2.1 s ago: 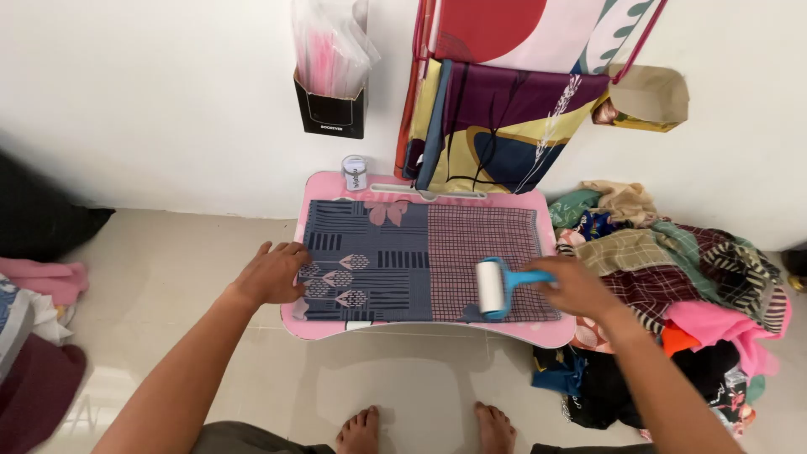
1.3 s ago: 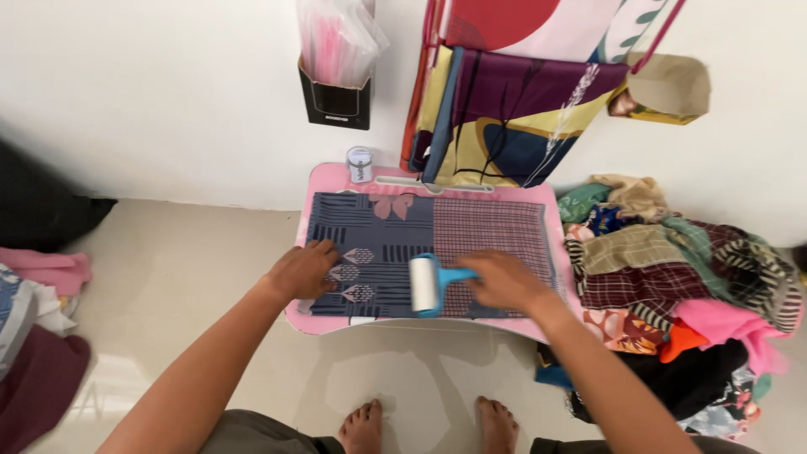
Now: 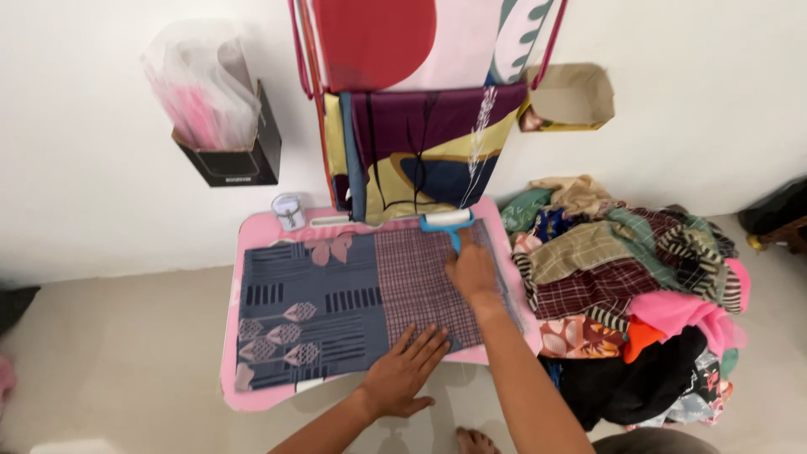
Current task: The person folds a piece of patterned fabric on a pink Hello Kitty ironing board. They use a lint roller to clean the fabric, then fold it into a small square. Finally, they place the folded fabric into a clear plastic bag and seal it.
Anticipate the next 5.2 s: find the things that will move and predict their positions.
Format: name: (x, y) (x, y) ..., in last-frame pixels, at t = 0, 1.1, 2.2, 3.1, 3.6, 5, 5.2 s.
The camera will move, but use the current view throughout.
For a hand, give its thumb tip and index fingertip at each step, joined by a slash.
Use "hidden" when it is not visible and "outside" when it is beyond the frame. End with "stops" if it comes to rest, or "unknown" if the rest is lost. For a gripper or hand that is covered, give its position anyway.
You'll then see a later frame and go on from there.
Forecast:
blue and pink patterned fabric: (372, 303) (372, 303) (380, 294) (415, 292) (426, 291) (449, 287) (450, 286)
blue lint roller: (450, 230) (581, 124) (578, 133) stops
left hand: (436, 405)/(449, 344) (445, 400)/(457, 351) (246, 368)/(231, 371) (396, 339)/(404, 313) (451, 351)/(461, 328) (444, 359)/(445, 320) (427, 353)/(431, 319)
right hand: (454, 253)/(457, 229) (582, 153)/(593, 140) (379, 346)/(387, 317) (372, 277)/(366, 282) (449, 265)/(447, 268) (492, 278)/(495, 244) (500, 288)/(492, 266)

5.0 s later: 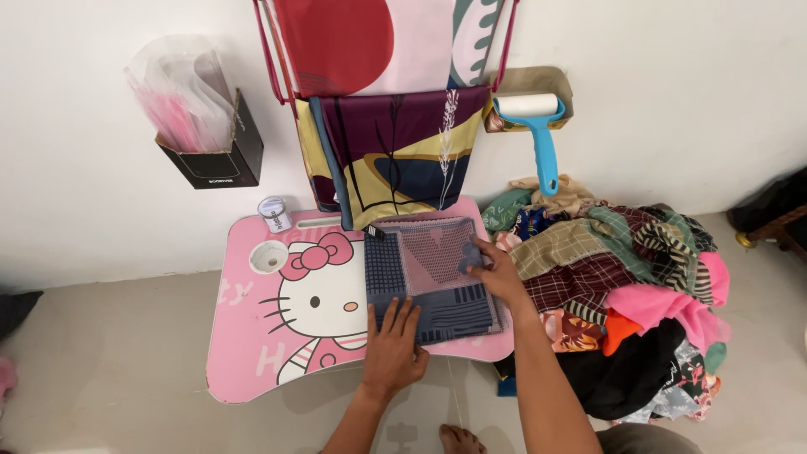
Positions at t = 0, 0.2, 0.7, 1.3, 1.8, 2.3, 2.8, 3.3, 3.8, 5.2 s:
blue and pink patterned fabric: (429, 280) (430, 279) (432, 283) (388, 279) (398, 277) (397, 285) (400, 284) (401, 286) (402, 287) (399, 295)
left hand: (418, 345)/(418, 307) (401, 339)/(405, 307) (380, 341)/(388, 314) (432, 371)/(404, 334) (339, 279)/(312, 264) (344, 324)/(319, 307) (348, 324)/(324, 310) (344, 315)/(336, 311) (356, 326)/(333, 306) (401, 333)/(381, 300)
right hand: (467, 269)/(470, 237) (475, 278)/(467, 258) (484, 290)/(476, 263) (383, 310)/(366, 288) (435, 332)/(451, 324) (451, 313)/(459, 309) (456, 314)/(462, 312) (451, 310)/(457, 312) (459, 316)/(463, 302) (355, 286)/(342, 266)

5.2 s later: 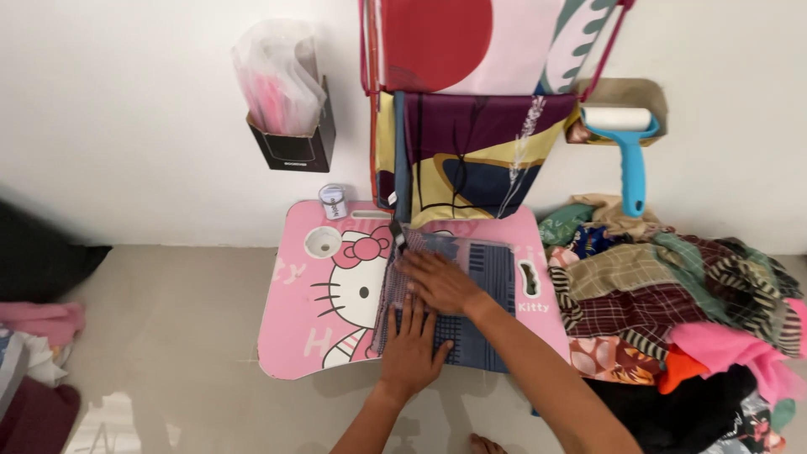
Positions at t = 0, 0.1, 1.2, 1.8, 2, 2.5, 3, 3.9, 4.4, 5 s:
blue and pink patterned fabric: (451, 300) (449, 302) (426, 287) (426, 286) (428, 286) (431, 286) (436, 291) stops
blue lint roller: (625, 139) (625, 139) (625, 139) (625, 139) (625, 139) (625, 139) (630, 133) (486, 286) (466, 301) (440, 267)
left hand: (452, 339)/(434, 302) (444, 337)/(433, 301) (414, 336)/(399, 291) (411, 374)/(408, 321) (410, 378)/(409, 322) (438, 374)/(424, 320) (425, 355)/(435, 318) (460, 393)/(436, 335) (473, 401)/(455, 340) (379, 398)/(391, 343)
right hand: (408, 285)/(396, 263) (409, 262)/(407, 236) (502, 338)/(493, 309) (503, 338)/(499, 336) (503, 336)/(504, 338) (596, 227)/(600, 227) (633, 162)/(656, 128) (480, 309)/(484, 284) (465, 332)/(465, 301) (442, 294)/(437, 269)

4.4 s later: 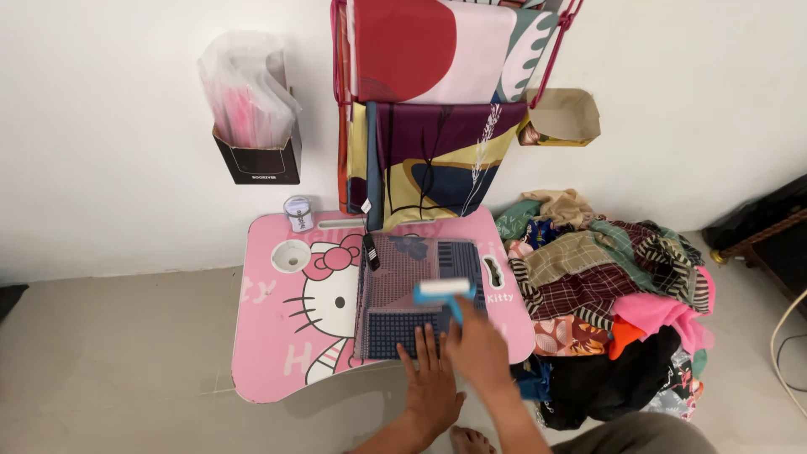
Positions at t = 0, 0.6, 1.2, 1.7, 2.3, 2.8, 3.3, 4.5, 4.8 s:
blue lint roller: (448, 298) (419, 268) (369, 237) (415, 275) (408, 279) stops
left hand: (465, 391)/(444, 335) (374, 403)/(380, 347) (375, 399)/(378, 347) (377, 403)/(378, 350) (384, 394)/(379, 346) (365, 141)/(329, 125) (374, 105)/(365, 119) (346, 211)/(344, 211) (343, 222)/(331, 210)
right hand: (454, 325)/(451, 297) (430, 292)/(421, 269) (376, 251)/(371, 232) (420, 298)/(413, 272) (388, 238)/(389, 236) (521, 123)/(517, 115) (486, 109)/(485, 105) (432, 250)/(429, 245) (433, 265)/(434, 262)

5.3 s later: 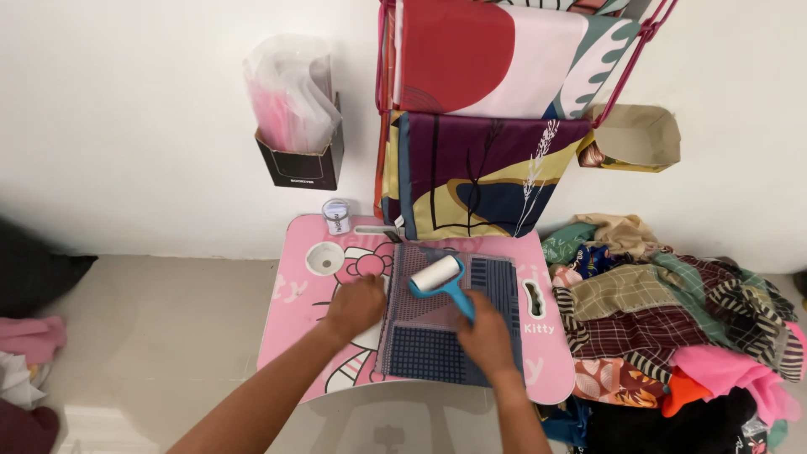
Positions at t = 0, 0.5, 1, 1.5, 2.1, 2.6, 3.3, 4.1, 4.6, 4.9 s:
blue lint roller: (446, 285) (401, 290) (437, 344) (416, 278) (423, 289) stops
left hand: (375, 293)/(375, 290) (398, 421)/(400, 391) (385, 425)/(402, 384) (391, 405)/(394, 382) (396, 396)/(398, 384) (404, 153)/(379, 138) (424, 130)/(405, 139) (431, 117)/(418, 130) (426, 151)/(374, 128) (415, 209)/(374, 192)
right hand: (466, 318)/(463, 294) (417, 307)/(418, 303) (446, 365)/(451, 346) (417, 295)/(422, 295) (425, 317)/(441, 305) (582, 148)/(597, 136) (585, 134)/(597, 129) (591, 131)/(596, 118) (589, 137)/(601, 132) (512, 208)/(531, 196)

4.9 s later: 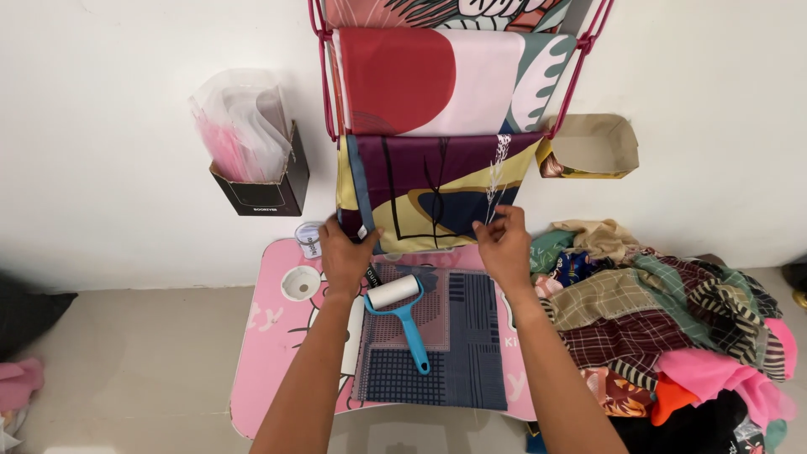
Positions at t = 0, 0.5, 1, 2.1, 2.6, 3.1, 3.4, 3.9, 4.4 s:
blue lint roller: (402, 311) (402, 311) (402, 311) (462, 346) (511, 275) (617, 151) (594, 166) (595, 175) (595, 175)
left hand: (381, 232)/(340, 217) (363, 235)/(352, 227) (354, 289)/(330, 267) (362, 411)/(365, 409) (367, 408)/(376, 390) (398, 385)/(389, 383) (393, 422)/(414, 374) (388, 412)/(405, 383) (354, 412)/(386, 377)
right hand: (477, 226)/(495, 212) (465, 245)/(469, 239) (418, 329)/(437, 318) (471, 385)/(468, 363) (520, 335)/(529, 302) (619, 200)/(636, 171) (599, 206)/(615, 180) (477, 444)/(465, 359) (502, 414)/(469, 369)

